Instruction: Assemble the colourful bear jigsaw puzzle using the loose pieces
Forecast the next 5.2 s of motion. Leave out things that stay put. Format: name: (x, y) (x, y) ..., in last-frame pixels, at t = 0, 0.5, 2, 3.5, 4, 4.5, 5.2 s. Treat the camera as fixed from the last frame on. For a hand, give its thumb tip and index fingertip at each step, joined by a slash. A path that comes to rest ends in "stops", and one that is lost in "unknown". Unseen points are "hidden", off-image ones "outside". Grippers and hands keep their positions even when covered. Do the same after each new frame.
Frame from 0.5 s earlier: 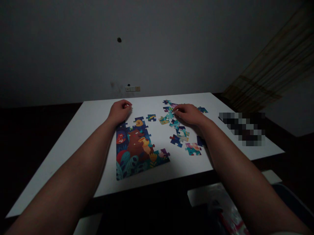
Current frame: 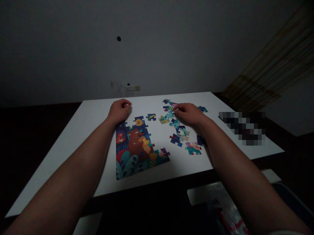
right hand: (175, 112)/(171, 112) (175, 112)/(172, 112) (175, 111)/(172, 111) (185, 101)/(185, 102) unknown

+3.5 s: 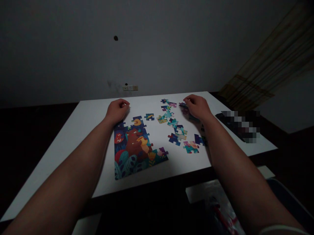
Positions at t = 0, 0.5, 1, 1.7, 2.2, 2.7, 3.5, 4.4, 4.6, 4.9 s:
blue edge puzzle piece with yellow markings: (183, 106) hidden hidden (181, 109) (173, 103) (159, 107) (135, 101) (138, 105) (141, 106) (144, 110)
left hand: (128, 107)/(129, 106) (128, 107)/(129, 106) (128, 107)/(129, 106) (128, 107)/(129, 106) (130, 106)/(129, 106) (154, 111)/(153, 107) (132, 105)/(129, 102) (136, 107)/(132, 104) (138, 109)/(135, 105) (140, 112)/(138, 109)

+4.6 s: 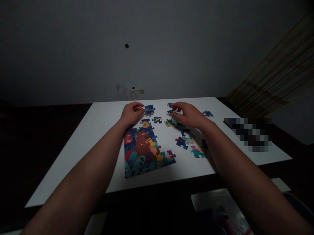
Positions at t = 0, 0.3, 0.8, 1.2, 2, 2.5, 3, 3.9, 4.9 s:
blue-green puzzle piece with a yellow stripe: (158, 119) (157, 120) (157, 122) (155, 120) (154, 120) (156, 120) (157, 117) (160, 110) (152, 108)
left hand: (146, 111)/(143, 108) (148, 114)/(146, 111) (146, 111)/(145, 108) (146, 112)/(145, 108) (145, 112)/(145, 109) (147, 112)/(146, 109) (147, 114)/(146, 110) (146, 113)/(145, 109) (154, 113)/(149, 112)
right hand: (170, 114)/(167, 108) (152, 116)/(148, 106) (159, 124)/(157, 121) (156, 122)/(151, 118) (156, 122)/(149, 123) (156, 111)/(153, 105) unknown

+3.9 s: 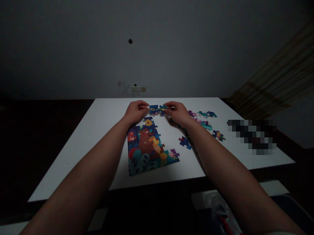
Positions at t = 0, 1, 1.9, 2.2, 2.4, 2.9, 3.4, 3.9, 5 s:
blue edge puzzle piece with yellow markings: (154, 109) (156, 111) (159, 108) (158, 110) (158, 109) (158, 110) (164, 112) (162, 117) (162, 118)
blue-green puzzle piece with a yellow stripe: (163, 108) (156, 106) (148, 103) (151, 106) (151, 106) (151, 107) (158, 110) (156, 118) (157, 119)
left hand: (150, 111)/(148, 107) (158, 111)/(153, 111) (153, 106)/(145, 106) (154, 110)/(146, 108) (154, 110)/(147, 108) (157, 112)/(149, 108) (152, 115)/(154, 108) (149, 118)/(153, 112) (154, 117)/(154, 114)
right hand: (162, 111)/(162, 108) (154, 110)/(158, 106) (155, 108)/(160, 103) (154, 109)/(160, 105) (154, 108)/(161, 104) (152, 110)/(156, 106) (158, 111)/(161, 109) (161, 118)/(158, 117) (165, 117)/(159, 116)

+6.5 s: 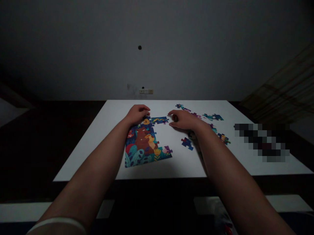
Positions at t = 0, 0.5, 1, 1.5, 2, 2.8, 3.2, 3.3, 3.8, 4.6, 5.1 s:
right hand: (171, 124)/(168, 116) (157, 124)/(151, 119) (166, 126)/(159, 125) (168, 119)/(163, 117) (209, 93)/(202, 94) (221, 131)/(219, 134) (218, 132)/(214, 135) (216, 135)/(212, 136) (204, 155)/(199, 151) (203, 156)/(198, 151) (204, 155)/(202, 158)

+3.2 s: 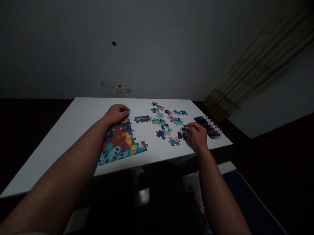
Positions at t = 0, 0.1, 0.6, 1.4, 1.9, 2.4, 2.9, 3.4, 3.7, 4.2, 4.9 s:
right hand: (183, 125)/(181, 128) (182, 128)/(180, 129) (174, 145)/(171, 143) (173, 146)/(170, 143) (174, 145)/(172, 148) (172, 146)/(178, 157) (171, 146)/(178, 158) (179, 125)/(178, 123) (176, 126)/(175, 121) (182, 119)/(183, 118) (181, 118)/(183, 119)

